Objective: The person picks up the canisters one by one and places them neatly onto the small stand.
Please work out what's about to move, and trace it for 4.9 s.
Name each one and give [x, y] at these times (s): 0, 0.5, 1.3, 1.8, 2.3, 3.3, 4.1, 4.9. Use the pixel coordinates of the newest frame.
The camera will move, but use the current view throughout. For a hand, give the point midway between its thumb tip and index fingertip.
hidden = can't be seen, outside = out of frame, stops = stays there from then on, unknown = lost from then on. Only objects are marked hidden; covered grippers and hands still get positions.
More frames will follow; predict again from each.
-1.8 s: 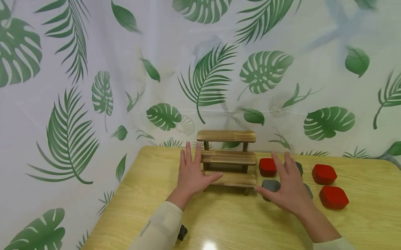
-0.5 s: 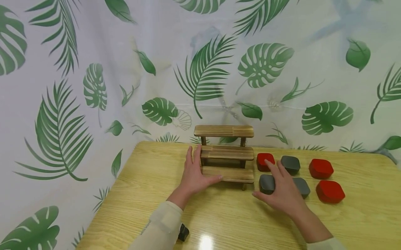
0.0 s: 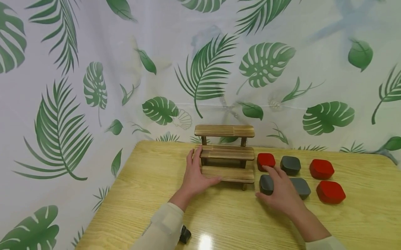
dark gray canister: [267, 183] [267, 183] [267, 184] [267, 184] [267, 182] [268, 176] [268, 169] [260, 161]
right hand: [260, 175] [262, 177] [262, 180] [262, 180] [262, 177] [263, 170] [261, 163] [254, 155]

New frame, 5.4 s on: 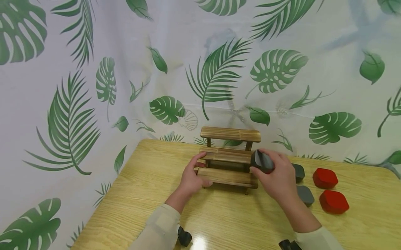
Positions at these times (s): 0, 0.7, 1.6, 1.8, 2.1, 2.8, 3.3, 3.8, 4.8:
dark gray canister: [262, 162] [257, 153] [248, 145] [247, 144] [244, 141] [238, 138] [232, 134] [228, 132] [222, 131]
right hand: [257, 156] [252, 150] [244, 141] [241, 141] [239, 139] [235, 135] [228, 132] [225, 130] [220, 130]

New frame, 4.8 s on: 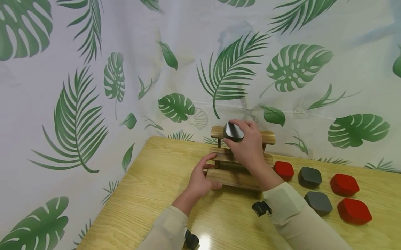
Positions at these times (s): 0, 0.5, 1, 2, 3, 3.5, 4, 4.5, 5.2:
dark gray canister: [234, 131] [231, 130] [229, 129] stops

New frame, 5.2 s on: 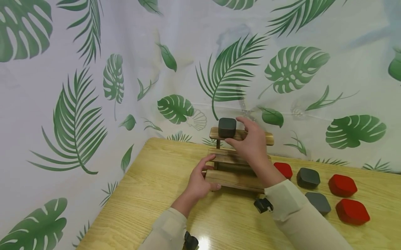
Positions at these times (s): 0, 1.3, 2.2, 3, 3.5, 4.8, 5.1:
right hand: [235, 128] [252, 130] [266, 132] [279, 145] [278, 150] [274, 159] [273, 159]

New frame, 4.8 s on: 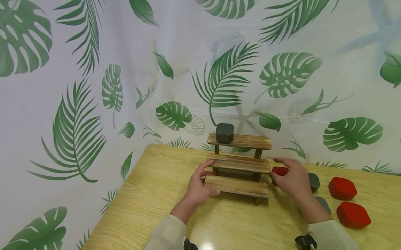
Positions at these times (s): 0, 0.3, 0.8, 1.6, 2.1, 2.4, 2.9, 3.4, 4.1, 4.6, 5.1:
red canister: [279, 174] [279, 174] [278, 175] [276, 174] [276, 174] [278, 173] [279, 167] [280, 162] [281, 156] [281, 153] [280, 149]
right hand: [273, 162] [272, 163] [274, 165] [273, 170] [273, 170] [275, 168] [277, 162] [278, 156] [279, 150] [281, 146] [281, 141]

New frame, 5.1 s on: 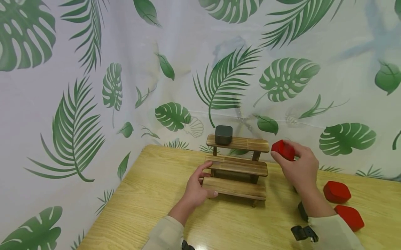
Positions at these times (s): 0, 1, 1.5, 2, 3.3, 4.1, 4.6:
red canister: [283, 151] [274, 144] [269, 142] [261, 141] [253, 138] stops
right hand: [279, 144] [270, 138] [264, 138] [256, 138] [250, 136] [252, 134] [257, 136]

